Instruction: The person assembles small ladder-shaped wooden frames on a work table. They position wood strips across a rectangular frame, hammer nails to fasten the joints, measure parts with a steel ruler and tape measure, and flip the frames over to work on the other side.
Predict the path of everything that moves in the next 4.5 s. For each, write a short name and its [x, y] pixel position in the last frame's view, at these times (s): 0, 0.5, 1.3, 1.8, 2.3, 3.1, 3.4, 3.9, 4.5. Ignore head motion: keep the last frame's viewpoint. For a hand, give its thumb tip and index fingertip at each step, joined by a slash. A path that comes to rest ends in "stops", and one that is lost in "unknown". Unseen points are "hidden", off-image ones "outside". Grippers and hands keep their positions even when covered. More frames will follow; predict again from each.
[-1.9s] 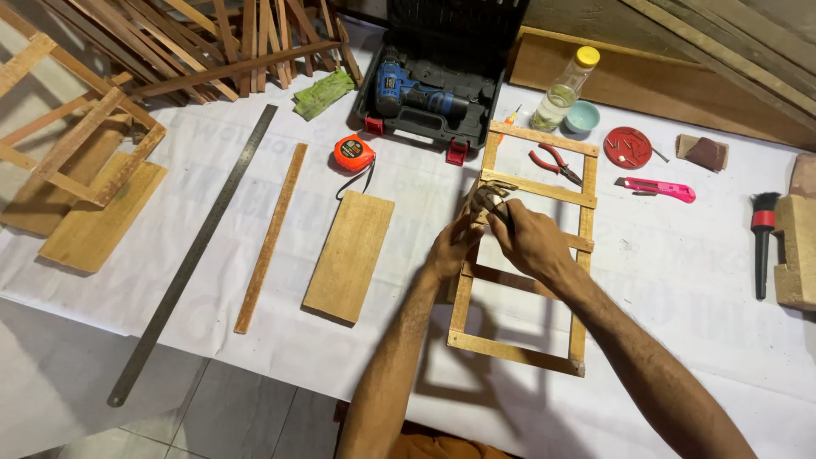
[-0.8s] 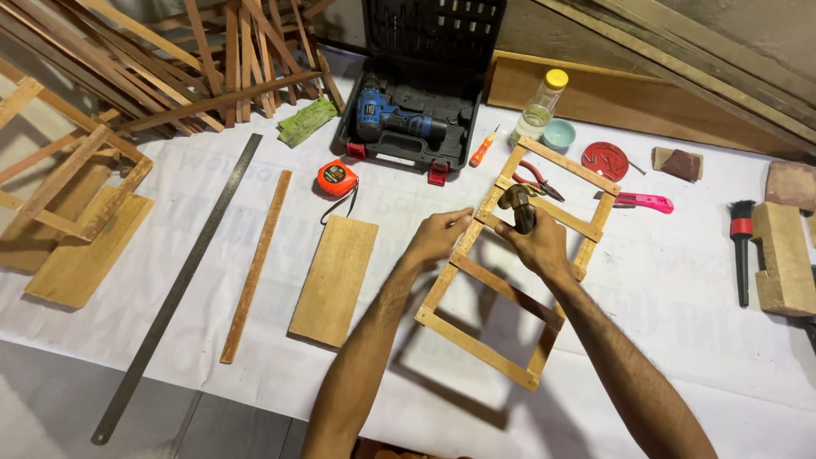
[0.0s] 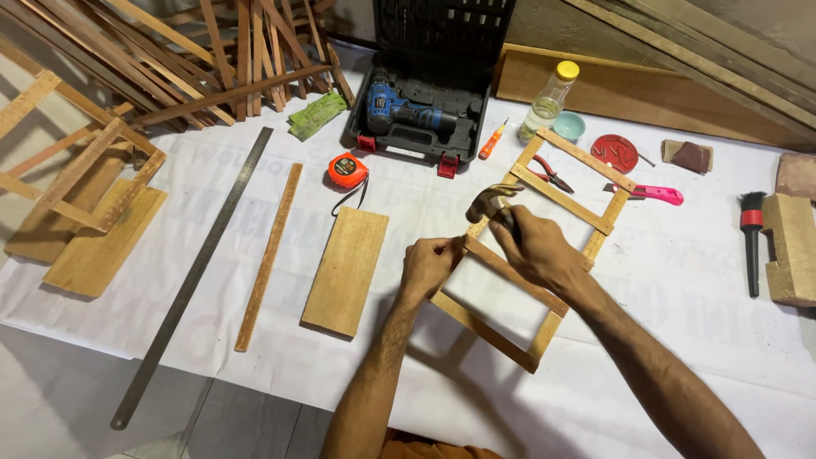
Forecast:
claw hammer with black handle: [502, 214] [488, 233] [487, 232] [501, 218] [542, 216] [557, 207] [558, 194] [522, 183] [515, 186]
ladder-shaped wooden frame with side board: [535, 249] [536, 244] [536, 245] [536, 245] [525, 255] [533, 248] [514, 248] [512, 251] [515, 243]
left hand: [460, 241]/[460, 251] [462, 239]/[460, 242] [463, 240]/[462, 242] [460, 239]/[459, 239] [462, 252]/[454, 230] [477, 213]/[476, 209] [471, 205]/[470, 202] [471, 201]/[468, 203] [447, 220]/[447, 183]
right hand: [493, 228]/[505, 222] [483, 246]/[496, 235] [482, 245]/[498, 242] [493, 230]/[506, 232] [522, 230]/[544, 228] [536, 222]/[550, 227] [543, 205]/[557, 209] [514, 195]/[526, 194] [509, 195]/[527, 199]

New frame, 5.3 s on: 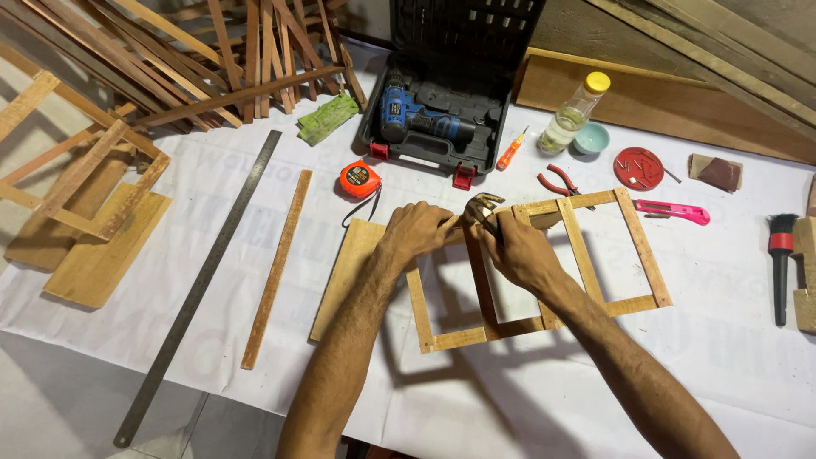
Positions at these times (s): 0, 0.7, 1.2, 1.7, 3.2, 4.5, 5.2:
claw hammer with black handle: [490, 221] [516, 215] [633, 212] [632, 218] [813, 300] hidden hidden
ladder-shaped wooden frame with side board: [535, 268] [541, 262] [514, 255] [521, 259] [519, 269] stops
left hand: [440, 225]/[451, 222] [451, 224]/[451, 218] [455, 198]/[460, 183] [466, 202]/[475, 184] [664, 309]/[676, 302] [327, 203]/[325, 188] [26, 150]/[9, 136]
right hand: [483, 232]/[499, 231] [496, 225]/[508, 224] [576, 217]/[593, 224] [577, 233]/[599, 226] [712, 302]/[737, 292] [365, 212]/[356, 178] [104, 166]/[68, 135]

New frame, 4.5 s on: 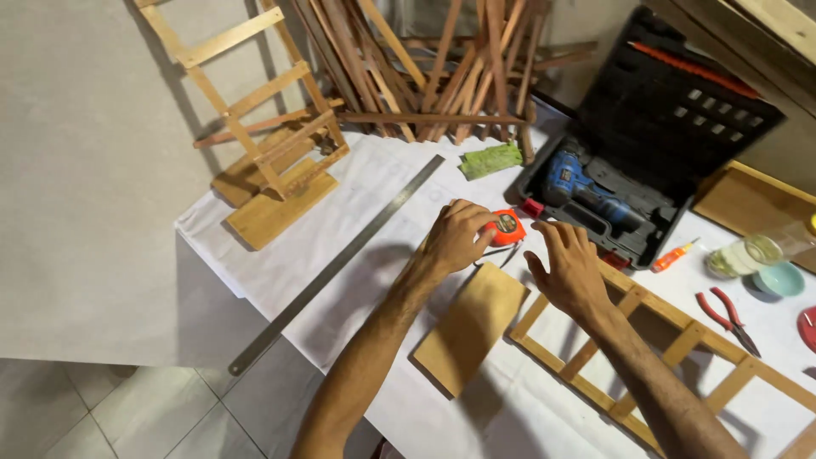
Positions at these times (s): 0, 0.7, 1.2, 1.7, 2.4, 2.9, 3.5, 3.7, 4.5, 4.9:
ladder-shaped wooden frame: [242, 64] [242, 64] [245, 69] [259, 82] [323, 77] [492, 137] [749, 403] outside outside outside
left hand: [494, 234]/[498, 220] [292, 107]/[287, 94] [274, 100]/[266, 85] [277, 102]/[272, 90] [339, 98]/[337, 82] [486, 156]/[485, 136] [700, 387]/[701, 365] [730, 449]/[730, 436] [607, 379]/[592, 359] [621, 399]/[601, 376]
right hand: [529, 256]/[537, 224] [331, 136]/[321, 105] [302, 100]/[286, 73] [320, 105]/[298, 81] [389, 119]/[365, 68] [529, 141]/[573, 76] [747, 371]/[766, 320] [795, 450]/[774, 393] outside/[733, 417] outside/[776, 451]

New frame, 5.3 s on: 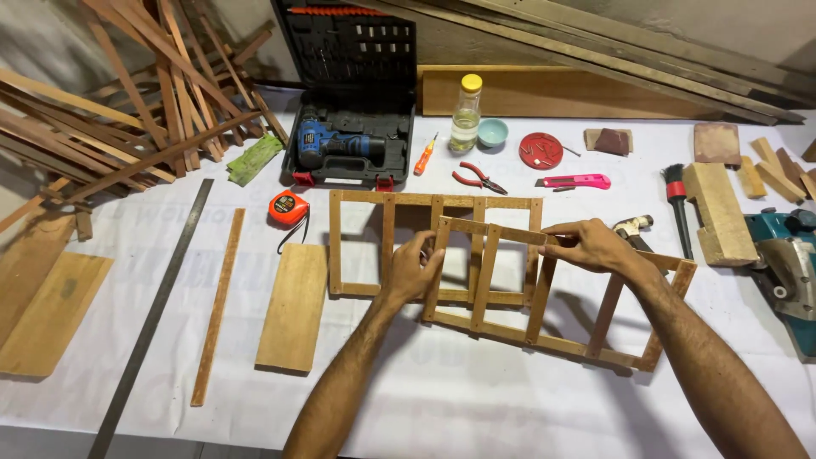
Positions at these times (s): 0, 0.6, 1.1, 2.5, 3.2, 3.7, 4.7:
ladder-shaped wooden frame: [544, 291] [407, 260] [222, 261] [197, 273] stops
light rectangular wooden board: [292, 307] [292, 307] [292, 307] [303, 311] [302, 297] [442, 322] [459, 328]
left hand: [443, 251]/[433, 235] [320, 226]/[290, 204] [188, 250]/[138, 224] [292, 300]/[273, 287] [302, 298]/[290, 260] [449, 319]/[452, 286] [448, 288]/[444, 269]
right hand: [544, 252]/[547, 237] [430, 209]/[431, 214] [258, 235]/[261, 245] [306, 279]/[305, 243] [315, 270]/[321, 244] [474, 305]/[463, 289] [505, 323]/[496, 307]

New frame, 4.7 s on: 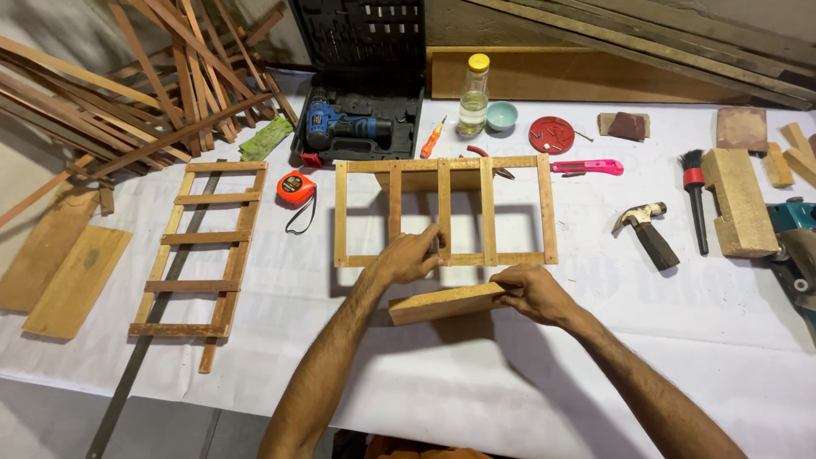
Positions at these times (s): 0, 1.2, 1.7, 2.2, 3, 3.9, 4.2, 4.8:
ladder-shaped wooden frame with side board: [444, 212] [449, 202] [444, 204] [441, 197] [464, 207] [442, 200] stops
ladder-shaped wooden frame: [204, 241] [204, 241] [204, 241] [204, 241] [204, 241] [198, 239] [138, 234] [127, 254]
light rectangular wooden board: [453, 303] [456, 272] stops
long steel ruler: [156, 314] [156, 314] [156, 314] [156, 314] [156, 314] [156, 314] [164, 299] [180, 271]
left hand: [443, 262]/[441, 243] [435, 269]/[455, 235] [432, 257]/[448, 243] [439, 259]/[442, 215] [386, 189]/[381, 176] [247, 213]/[231, 184] [192, 202]/[182, 174] [179, 221]/[168, 199]
right hand: [498, 300]/[491, 284] [502, 267]/[508, 254] [494, 267]/[504, 256] [510, 278]/[526, 274] [420, 186]/[421, 174] [258, 196]/[261, 189] [237, 205]/[236, 200] [213, 213]/[193, 209]

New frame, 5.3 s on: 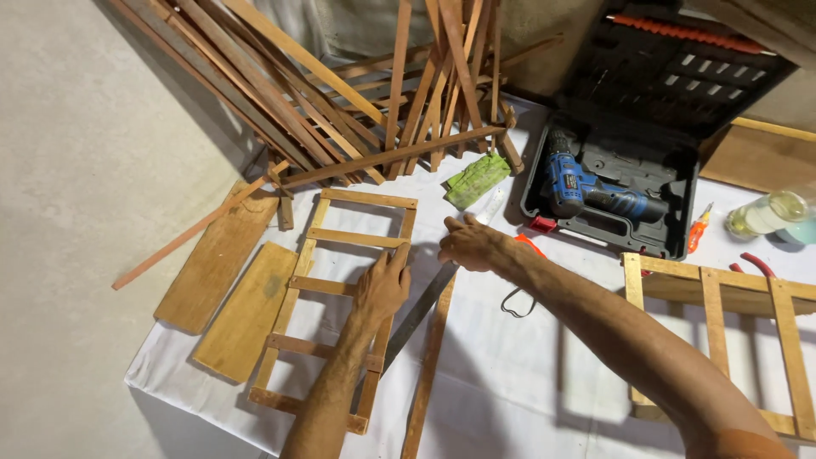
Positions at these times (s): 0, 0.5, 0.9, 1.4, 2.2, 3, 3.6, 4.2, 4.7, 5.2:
ladder-shaped wooden frame: [340, 291] [354, 289] [372, 298] stops
long steel ruler: [400, 337] [454, 357] [459, 366] [583, 445] outside outside outside outside outside outside
left hand: [409, 269]/[407, 241] [425, 273]/[425, 247] [458, 276]/[448, 262] [571, 334]/[553, 348] [716, 439]/[705, 455] [719, 430]/outside [689, 430]/[686, 447] [696, 438]/[691, 446] [715, 437]/[695, 447] [774, 393]/[751, 359]
right hand: [461, 260]/[445, 265] [507, 275]/[490, 275] [514, 288]/[492, 274] [593, 284]/[580, 264] [672, 282]/[667, 269] [667, 274]/[659, 262] [676, 272]/[668, 261] [676, 271]/[669, 263] [683, 272]/[674, 263] [691, 274]/[682, 265]

